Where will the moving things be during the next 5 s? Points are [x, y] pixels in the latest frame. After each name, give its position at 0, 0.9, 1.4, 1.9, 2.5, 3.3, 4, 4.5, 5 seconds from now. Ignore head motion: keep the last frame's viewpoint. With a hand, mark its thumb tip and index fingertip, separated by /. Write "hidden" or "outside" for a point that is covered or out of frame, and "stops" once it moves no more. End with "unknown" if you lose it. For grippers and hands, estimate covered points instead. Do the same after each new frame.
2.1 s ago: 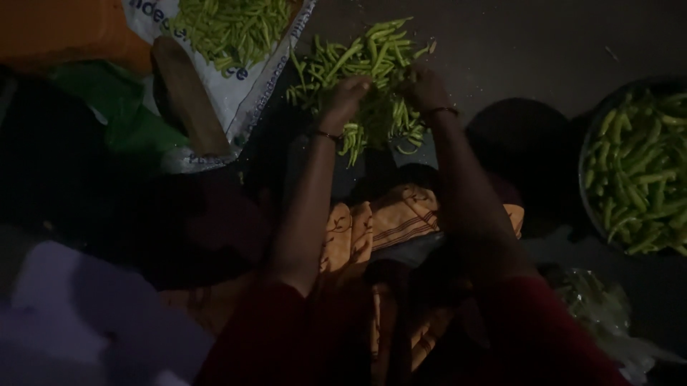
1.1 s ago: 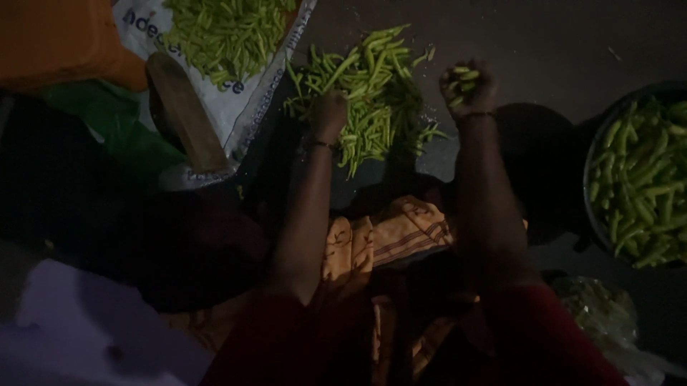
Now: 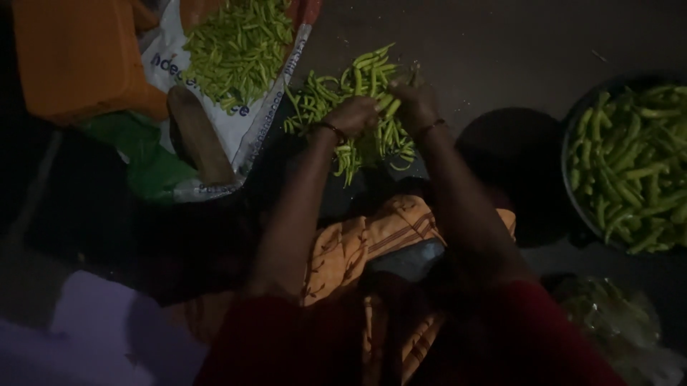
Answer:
handful of green chilies: [391, 103] [452, 79] outside hidden hidden hidden hidden hidden hidden
handful of green chilies: hidden hidden hidden hidden [368, 51] [387, 97] [377, 105] [385, 106] [395, 104]
left hand: [391, 101]/[385, 114] [353, 106]/[361, 119] [365, 118]/[374, 123] [367, 119]/[372, 120] [333, 91]/[348, 97] [351, 96]/[359, 96] [366, 94]/[374, 102] [378, 107]/[380, 120] [351, 88]/[350, 85]
right hand: [383, 70]/[388, 66] [424, 72]/[423, 61] outside [497, 57]/[521, 43] [339, 48]/[348, 37] [363, 96]/[373, 93] [363, 108]/[362, 104] [369, 88]/[373, 95] [373, 90]/[369, 84]

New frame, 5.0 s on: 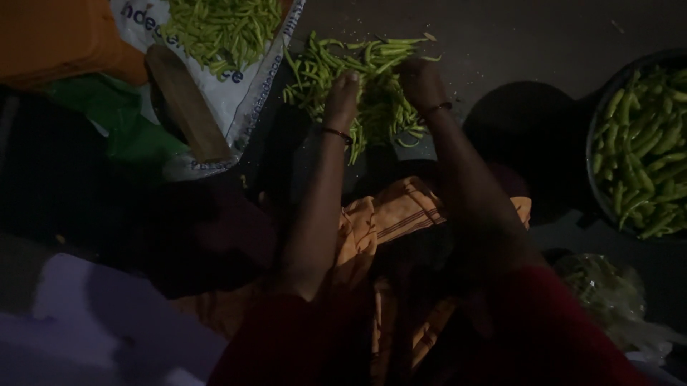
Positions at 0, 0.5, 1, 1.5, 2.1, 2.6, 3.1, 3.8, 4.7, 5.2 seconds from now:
handful of green chilies: [408, 73] [408, 72] [380, 76] [398, 82] [370, 83] [377, 79] [401, 65] [380, 74] [437, 72] [389, 88]
left hand: [361, 53]/[358, 49] [393, 64]/[397, 56] [359, 79]/[366, 91] [351, 59]/[350, 62] [350, 76]/[352, 99] [345, 56]/[323, 49] [380, 51]/[380, 41] [372, 69]/[382, 86] [357, 57]/[363, 73] [392, 85]/[385, 109]
right hand: [386, 56]/[381, 49] [381, 61]/[385, 61] [364, 66]/[376, 62] [375, 60]/[385, 58] [343, 76]/[350, 64] [352, 83]/[352, 60] [379, 52]/[382, 58] [361, 60]/[362, 55] [404, 69]/[413, 55] [375, 92]/[370, 79]

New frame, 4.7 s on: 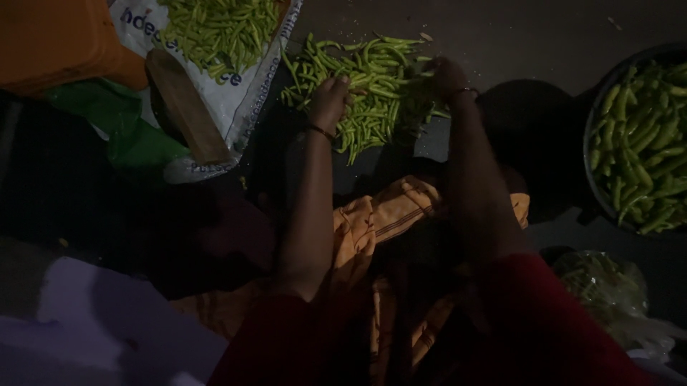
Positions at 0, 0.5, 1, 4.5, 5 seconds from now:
handful of green chilies: [434, 71] [386, 88] [388, 78] [686, 103] hidden
left hand: [354, 58]/[360, 74] [389, 85]/[383, 109] [383, 79]/[383, 98] [360, 69]/[363, 71] [355, 70]/[357, 72]
right hand: [401, 69]/[410, 55] [372, 92]/[367, 79] [365, 85]/[367, 72] [673, 51]/outside unknown

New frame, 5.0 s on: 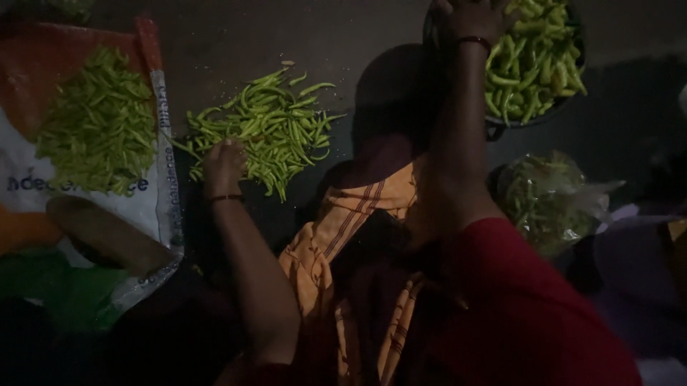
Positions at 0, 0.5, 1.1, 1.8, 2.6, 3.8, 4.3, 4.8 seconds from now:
handful of green chilies: hidden hidden [288, 101] [264, 100] [260, 124] [274, 125] [283, 112] [261, 101]
left hand: [231, 122]/[237, 122] [228, 119]/[237, 121] [220, 114]/[233, 118] [246, 104]/[267, 107] [211, 112]/[192, 122] [209, 120]/[223, 128] [212, 119]/[220, 145] [260, 120]/[261, 127]

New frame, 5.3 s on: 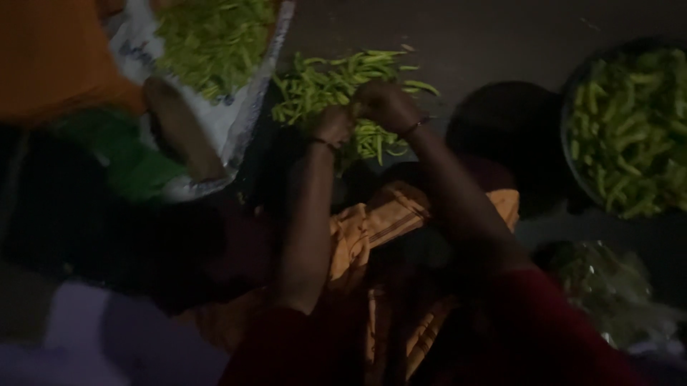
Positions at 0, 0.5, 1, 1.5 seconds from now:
handful of green chilies: [365, 102] [607, 105] hidden hidden
left hand: [357, 103]/[361, 106] [350, 101]/[354, 91] [346, 94]/[344, 85] [341, 101]/[344, 95]
right hand: [340, 110]/[336, 96] [577, 92]/[588, 73] unknown

